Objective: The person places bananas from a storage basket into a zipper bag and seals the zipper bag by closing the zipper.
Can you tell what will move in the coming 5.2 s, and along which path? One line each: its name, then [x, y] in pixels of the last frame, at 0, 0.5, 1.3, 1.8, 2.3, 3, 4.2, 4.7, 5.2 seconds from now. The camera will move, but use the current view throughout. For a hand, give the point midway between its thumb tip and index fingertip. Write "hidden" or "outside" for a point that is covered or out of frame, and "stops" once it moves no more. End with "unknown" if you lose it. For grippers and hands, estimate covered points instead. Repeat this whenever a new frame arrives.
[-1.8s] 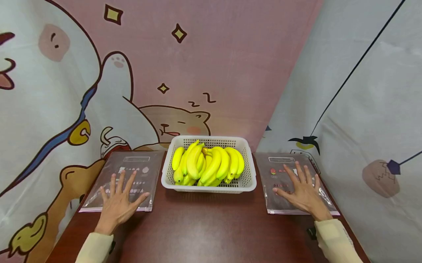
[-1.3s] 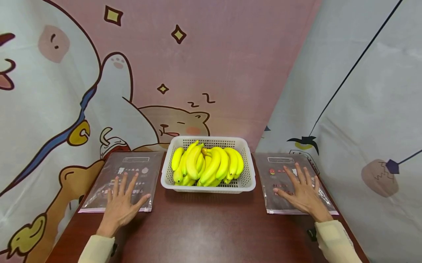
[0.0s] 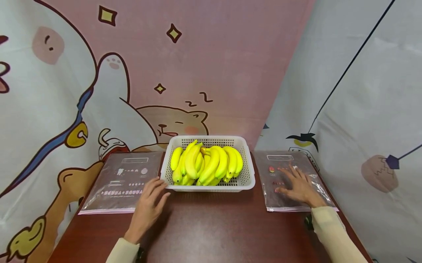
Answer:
clear zipper bag with pink zip: [290, 179] [291, 181] [289, 190] [286, 198] [286, 200] [285, 209] [283, 220] stops
left hand: [172, 190] [174, 188] [174, 188] [174, 188] [174, 188] [175, 188] [190, 201] [209, 208] [220, 211]
right hand: [283, 180] [285, 187] [279, 194] [280, 198] [282, 193] [281, 198] [268, 205] [253, 220] [255, 227]

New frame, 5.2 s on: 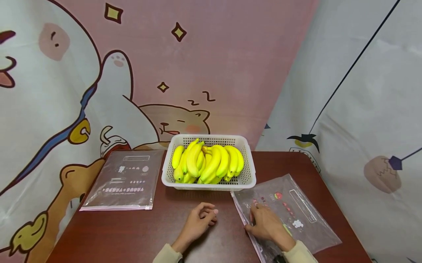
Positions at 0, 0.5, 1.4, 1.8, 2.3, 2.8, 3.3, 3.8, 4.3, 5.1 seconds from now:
clear zipper bag with pink zip: [284, 219] [282, 220] [276, 222] [275, 204] [273, 190] [267, 193] [274, 180] [271, 181] [269, 184] [266, 177]
left hand: [221, 210] [235, 219] [264, 226] [253, 197] [242, 180] [258, 188] [238, 180] [231, 174] [241, 172] [231, 158]
right hand: [255, 225] [258, 226] [277, 219] [299, 196] [301, 181] [288, 188] [321, 182] [309, 182] [287, 165] [299, 172]

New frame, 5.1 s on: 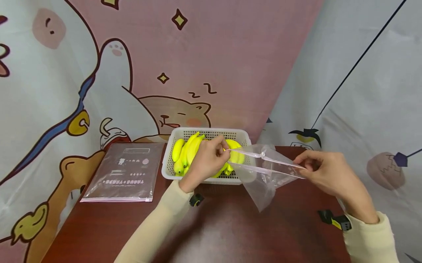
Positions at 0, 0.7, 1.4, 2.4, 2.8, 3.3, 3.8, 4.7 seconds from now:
clear zipper bag with pink zip: [267, 172] [267, 178] [271, 177] [270, 179] [270, 180] [269, 183] stops
yellow banana with brown tip: [192, 152] [192, 152] [192, 152] [193, 154] [193, 154] [194, 154] [193, 154] [205, 147]
left hand: [232, 153] [243, 162] [224, 157] [203, 141] [202, 144] [200, 151] [199, 150] [210, 140]
right hand: [301, 168] [288, 160] [290, 154] [288, 154] stops

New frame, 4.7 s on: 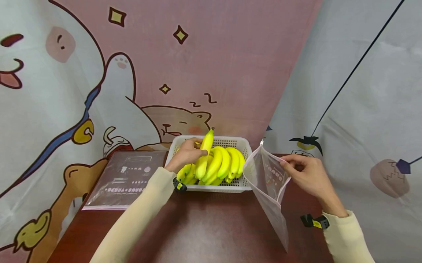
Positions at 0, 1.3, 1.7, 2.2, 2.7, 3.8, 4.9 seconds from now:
clear zipper bag with pink zip: [268, 190] [266, 191] [266, 190] [265, 189] [265, 190] [264, 190] [262, 178]
yellow banana with brown tip: [204, 153] [233, 149] [245, 156] [252, 175] [249, 186] [260, 213] [256, 203]
left hand: [210, 147] [239, 138] [250, 142] [261, 154] [260, 165] [246, 156] [251, 172]

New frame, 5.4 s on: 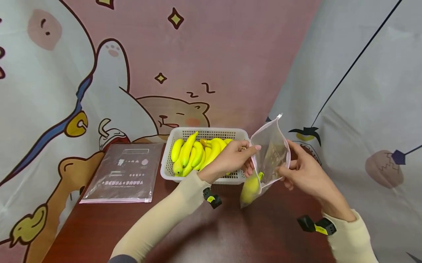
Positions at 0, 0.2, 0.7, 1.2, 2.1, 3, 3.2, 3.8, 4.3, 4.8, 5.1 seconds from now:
clear zipper bag with pink zip: [266, 161] [267, 163] [267, 162] [269, 169] [262, 174] [261, 176] [258, 177] [257, 181] stops
yellow banana with brown tip: [251, 189] [254, 193] [258, 190] [260, 197] [258, 202] [259, 203] [258, 204] [261, 207] stops
left hand: [261, 155] [261, 159] [250, 168] [249, 172] [239, 170] [208, 143] [201, 140] [198, 140] [196, 147] [195, 142] [196, 140]
right hand: [283, 155] [285, 155] [290, 158] [293, 164] [290, 155] [287, 159] [285, 160] stops

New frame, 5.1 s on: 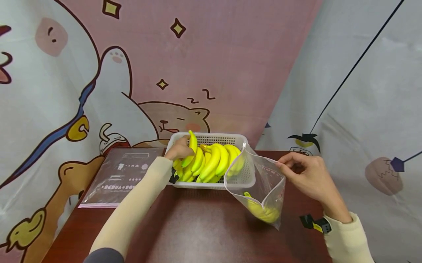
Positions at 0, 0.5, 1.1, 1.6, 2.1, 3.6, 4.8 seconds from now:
clear zipper bag with pink zip: [257, 186] [257, 186] [257, 185] [257, 185] [259, 187] [260, 188] [264, 179]
yellow banana with green tip: [192, 150] [196, 147] [206, 149] [223, 154] [233, 173] [261, 183] [258, 191]
left hand: [196, 145] [200, 142] [210, 143] [226, 150] [239, 170] [259, 172] [252, 173]
right hand: [283, 167] [282, 167] [281, 166] [281, 166] [281, 166] [273, 168] [286, 166]

